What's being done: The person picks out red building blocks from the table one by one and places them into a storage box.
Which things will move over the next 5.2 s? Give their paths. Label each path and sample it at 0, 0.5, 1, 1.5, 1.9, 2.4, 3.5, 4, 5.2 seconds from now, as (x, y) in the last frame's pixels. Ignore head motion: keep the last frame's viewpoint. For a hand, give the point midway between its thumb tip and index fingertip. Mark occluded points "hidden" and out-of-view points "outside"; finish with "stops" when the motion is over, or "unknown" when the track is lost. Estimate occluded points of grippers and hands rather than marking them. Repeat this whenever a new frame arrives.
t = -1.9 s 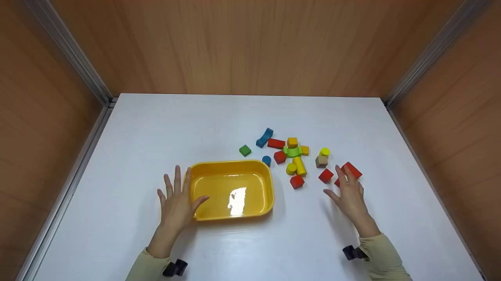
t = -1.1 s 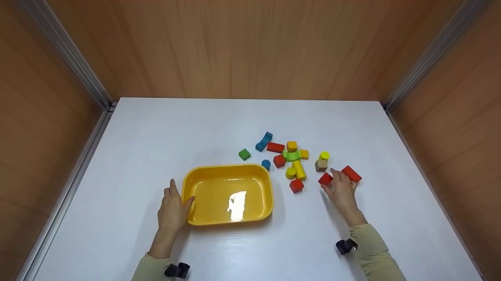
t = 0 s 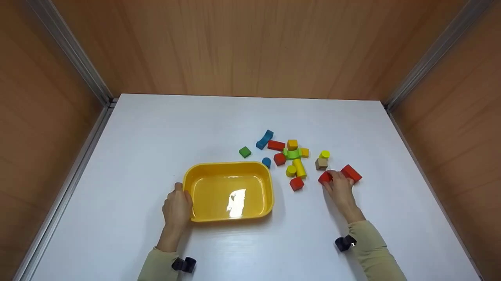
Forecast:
red cube block: (325, 178) (319, 179) (304, 179) (285, 185) (269, 189) (253, 193) (243, 201) stops
right hand: (321, 178) (315, 179) (300, 181) (282, 186) (264, 189) (248, 194) (239, 201) (239, 199) (278, 178)

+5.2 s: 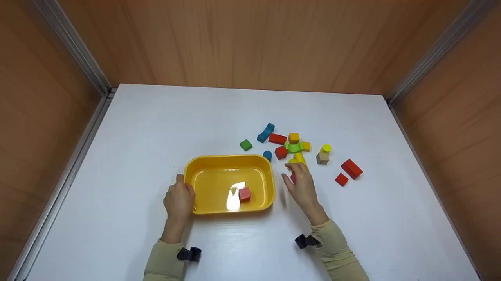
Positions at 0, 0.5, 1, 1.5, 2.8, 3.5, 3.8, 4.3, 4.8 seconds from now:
red cube block: (294, 178) (296, 177) (296, 177) (297, 177) (271, 170) (255, 171) (252, 175) (250, 179) (250, 180)
right hand: (280, 171) (289, 172) (291, 175) (291, 175) (264, 169) (248, 172) (246, 175) (246, 177) (244, 181)

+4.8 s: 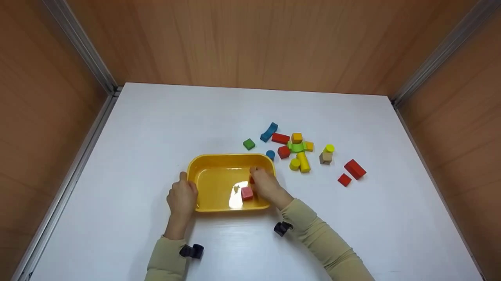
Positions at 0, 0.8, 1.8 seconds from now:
right hand: (247, 180) (253, 174) (276, 155)

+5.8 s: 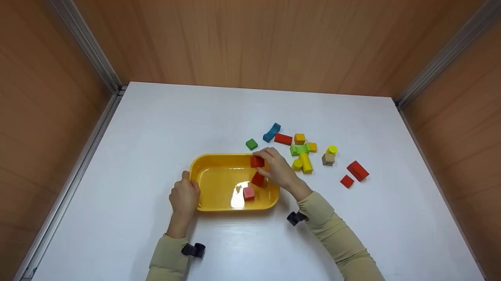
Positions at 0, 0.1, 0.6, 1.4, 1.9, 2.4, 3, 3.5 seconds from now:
red cube block: (257, 161) (254, 163) (241, 172) (237, 178) stops
right hand: (251, 162) (247, 164) (234, 173) (230, 178) (230, 177) (232, 176) (245, 164) (257, 149)

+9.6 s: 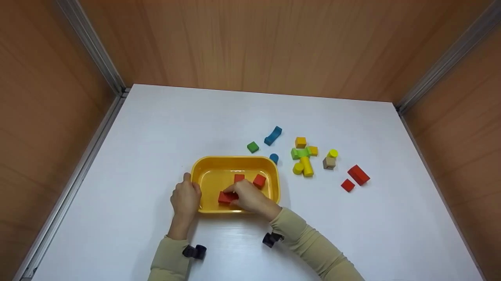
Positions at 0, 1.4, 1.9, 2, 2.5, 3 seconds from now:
right hand: (222, 198) (225, 197) (230, 192) (233, 191) (254, 184) (283, 177)

